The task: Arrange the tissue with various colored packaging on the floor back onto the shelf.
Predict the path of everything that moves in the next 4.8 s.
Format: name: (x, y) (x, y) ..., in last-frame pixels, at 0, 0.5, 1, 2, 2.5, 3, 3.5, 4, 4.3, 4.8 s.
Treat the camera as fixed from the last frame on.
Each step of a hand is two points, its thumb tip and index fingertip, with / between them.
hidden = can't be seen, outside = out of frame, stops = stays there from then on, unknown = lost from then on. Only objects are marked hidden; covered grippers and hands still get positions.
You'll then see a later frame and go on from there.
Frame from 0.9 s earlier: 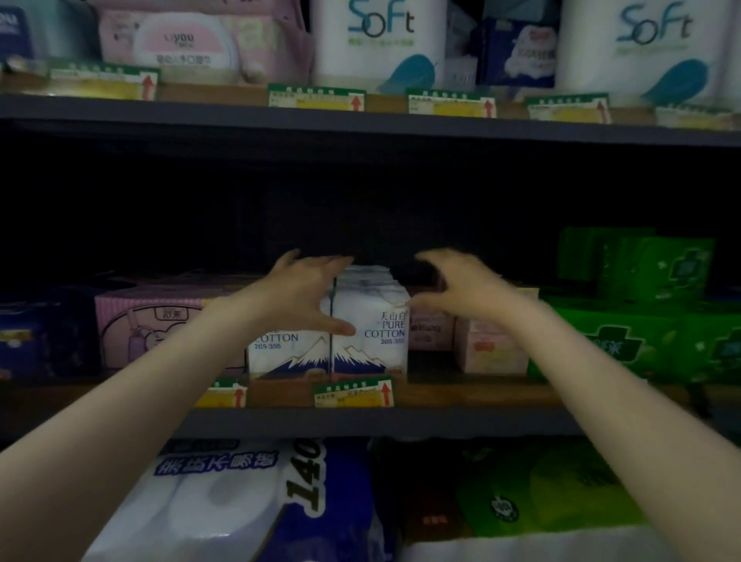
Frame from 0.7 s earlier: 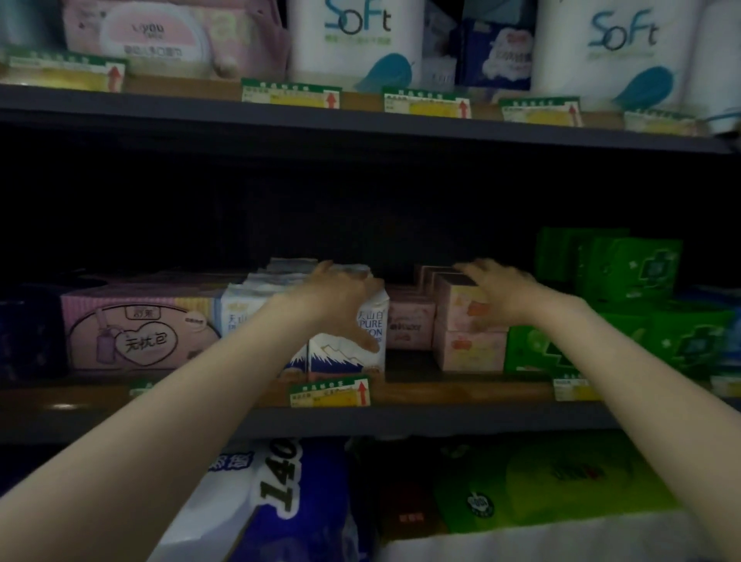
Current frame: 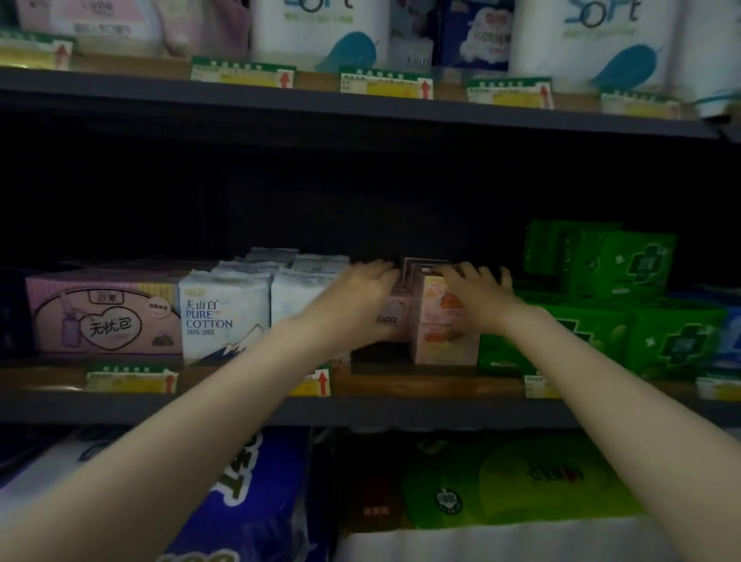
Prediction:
green tissue pack with cross logo: (625, 264) (625, 264) (625, 264) (625, 264) (628, 266) (616, 264) (611, 264) (609, 265) (609, 263) (602, 263)
left hand: (401, 322)/(402, 261) (441, 331)/(429, 306) (445, 313)/(430, 253) (513, 326)/(492, 277) (597, 288)/(576, 236) (617, 275)/(579, 230) (606, 268)/(575, 243) (596, 267)/(581, 225) (595, 266)/(582, 226) (587, 266)/(571, 221)
right hand: (443, 335)/(437, 261) (475, 316)/(471, 268) (476, 312)/(477, 259) (568, 345)/(537, 288) (662, 292)/(647, 231) (613, 278)/(617, 222) (604, 272)/(606, 221) (651, 241)/(645, 222) (636, 244)/(636, 220) (651, 222)/(627, 236)

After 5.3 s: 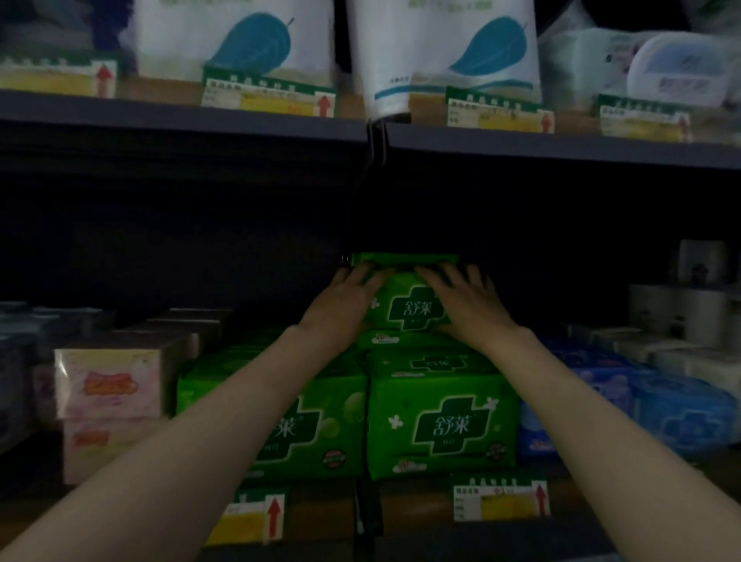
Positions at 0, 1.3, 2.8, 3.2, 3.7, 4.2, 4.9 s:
left hand: (378, 320)/(391, 259) (375, 404)/(380, 334) (598, 391)/(572, 345) (605, 368)/(573, 362) (606, 388)/(570, 349) (617, 397)/(600, 335) (694, 419)/(638, 366)
right hand: (424, 324)/(414, 258) (406, 415)/(409, 349) (673, 438)/(658, 352) (682, 430)/(638, 360) (678, 425)/(623, 361) (663, 415)/(646, 382) outside/(690, 349)

